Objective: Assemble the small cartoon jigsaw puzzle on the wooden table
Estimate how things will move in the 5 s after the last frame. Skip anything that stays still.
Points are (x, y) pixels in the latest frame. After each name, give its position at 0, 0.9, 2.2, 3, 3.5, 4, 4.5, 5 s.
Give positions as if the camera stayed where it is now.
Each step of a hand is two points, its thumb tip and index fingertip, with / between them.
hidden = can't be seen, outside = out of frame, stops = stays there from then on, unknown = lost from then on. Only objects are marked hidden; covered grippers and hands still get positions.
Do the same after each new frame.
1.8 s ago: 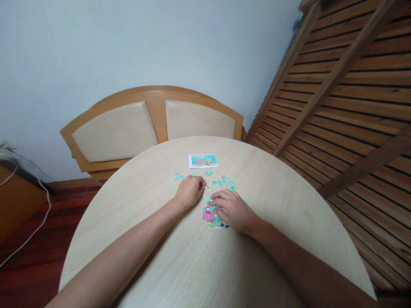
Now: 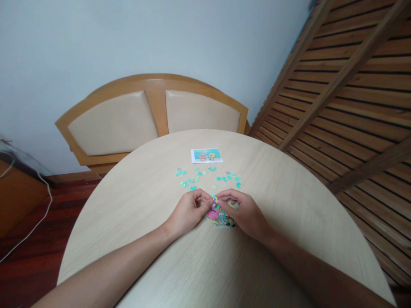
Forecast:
left hand: (214, 201)/(212, 205) (210, 227)/(216, 217) (211, 223)/(213, 217) (210, 220)/(212, 217) (205, 216)/(211, 217) (207, 217)/(210, 217) stops
right hand: (218, 201)/(216, 199) (216, 219)/(208, 219) (217, 219)/(213, 218) (218, 228)/(214, 224) (219, 228)/(218, 223) (215, 231)/(212, 219) (217, 228)/(215, 226) (220, 224)/(217, 226)

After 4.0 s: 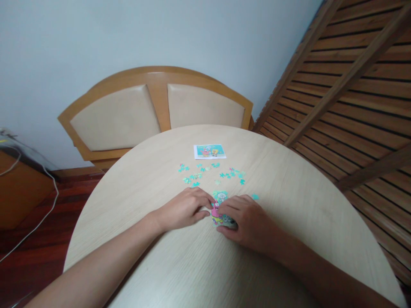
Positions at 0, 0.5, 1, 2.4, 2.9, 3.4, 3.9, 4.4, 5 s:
yellow and purple puzzle piece: hidden hidden hidden (225, 206) (221, 207) (220, 212) (215, 216) stops
left hand: (210, 214)/(213, 214) (212, 214)/(214, 214) (211, 215)/(214, 215) (223, 206)/(223, 213) (224, 207)/(219, 214) (225, 211)/(219, 215) (215, 216)/(214, 213) (210, 219)/(212, 219) (213, 216)/(214, 218)
right hand: (219, 228)/(216, 216) (220, 224)/(218, 223) (224, 221)/(220, 222) (233, 209)/(234, 213) (227, 213)/(226, 217) (220, 219)/(221, 210) (218, 223)/(217, 215) (222, 219)/(221, 219) (218, 215)/(217, 217)

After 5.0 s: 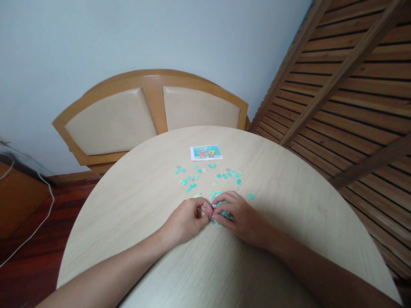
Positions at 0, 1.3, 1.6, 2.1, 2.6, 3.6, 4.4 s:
left hand: (210, 217)/(212, 219) (208, 228)/(208, 221) (208, 229)/(207, 224) (208, 228)/(206, 225) (208, 227)/(206, 224) (204, 223)/(202, 222) (203, 223)/(202, 221)
right hand: (215, 216)/(214, 218) (219, 227)/(215, 218) stops

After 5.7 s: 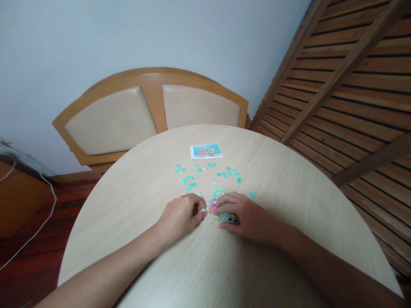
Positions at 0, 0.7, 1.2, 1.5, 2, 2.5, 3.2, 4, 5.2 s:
teal and pink puzzle piece: (229, 169) (229, 169) (229, 169) (229, 167) (228, 168) (230, 168) (223, 165) (210, 201) (206, 204)
left hand: (203, 214)/(203, 212) (204, 214)/(205, 211) (198, 219)/(198, 216) (207, 222)/(205, 213) (212, 223)/(219, 211) (213, 224)/(218, 213) (210, 213)/(216, 205) (209, 199)/(210, 204) (202, 202)/(205, 207)
right hand: (221, 224)/(213, 215) (221, 225)/(213, 215) (220, 203)/(217, 203) (233, 167)/(230, 167) (231, 170)/(229, 168) (232, 171)/(229, 170) (223, 169)/(221, 165) (212, 202)/(212, 203) (215, 216)/(210, 204)

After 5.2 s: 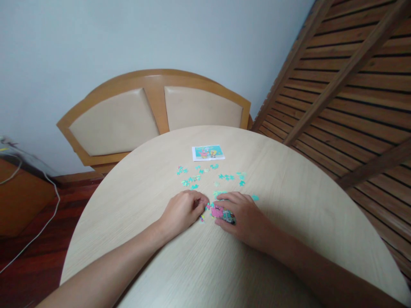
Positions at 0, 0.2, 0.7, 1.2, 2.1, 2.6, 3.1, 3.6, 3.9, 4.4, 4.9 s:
teal puzzle piece with pink tip: (180, 169) (180, 169) (180, 169) (180, 169) (180, 168) (181, 167) (205, 196) (212, 219) (213, 219) (213, 214) (214, 213)
left hand: (203, 204)/(207, 209) (204, 205)/(207, 210) (206, 211)/(207, 209) (209, 213)/(207, 215) (181, 168)/(179, 169) (182, 169)/(182, 166) (206, 198)/(207, 195) (211, 219)/(209, 215) (212, 218)/(210, 215) (210, 207)/(209, 207) (213, 215)/(215, 213)
right hand: (217, 219)/(212, 206) (217, 220)/(212, 207) (217, 220)/(212, 207) (217, 221)/(212, 211) (217, 222)/(211, 209) (217, 223)/(211, 209) (219, 218)/(213, 208) (220, 217)/(213, 210) (218, 221)/(214, 213) (219, 216)/(217, 213) (218, 215)/(218, 213)

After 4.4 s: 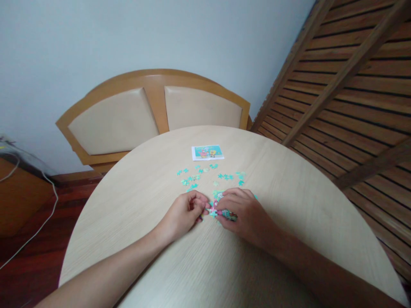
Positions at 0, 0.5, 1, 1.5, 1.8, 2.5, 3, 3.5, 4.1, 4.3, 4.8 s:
teal puzzle piece with pink tip: (213, 213) (213, 212) (212, 211) (214, 204) (209, 198) (211, 200) stops
left hand: (210, 206)/(208, 206) (213, 214)/(214, 212) (212, 210)/(212, 213) (214, 203)/(213, 205) (207, 195)/(208, 198) (208, 195)/(211, 198) (207, 197)/(210, 200) (209, 210)/(217, 207) (203, 224)/(200, 214) (201, 222)/(198, 216) (198, 221)/(200, 220)
right hand: (218, 215)/(216, 212) (217, 214)/(217, 212) (216, 215)/(214, 210) (215, 208)/(215, 206) (218, 206)/(215, 196) (216, 211)/(214, 199) (216, 211)/(214, 199) (216, 211)/(213, 202) (221, 206)/(217, 200) (222, 206)/(219, 201) (230, 203)/(227, 197)

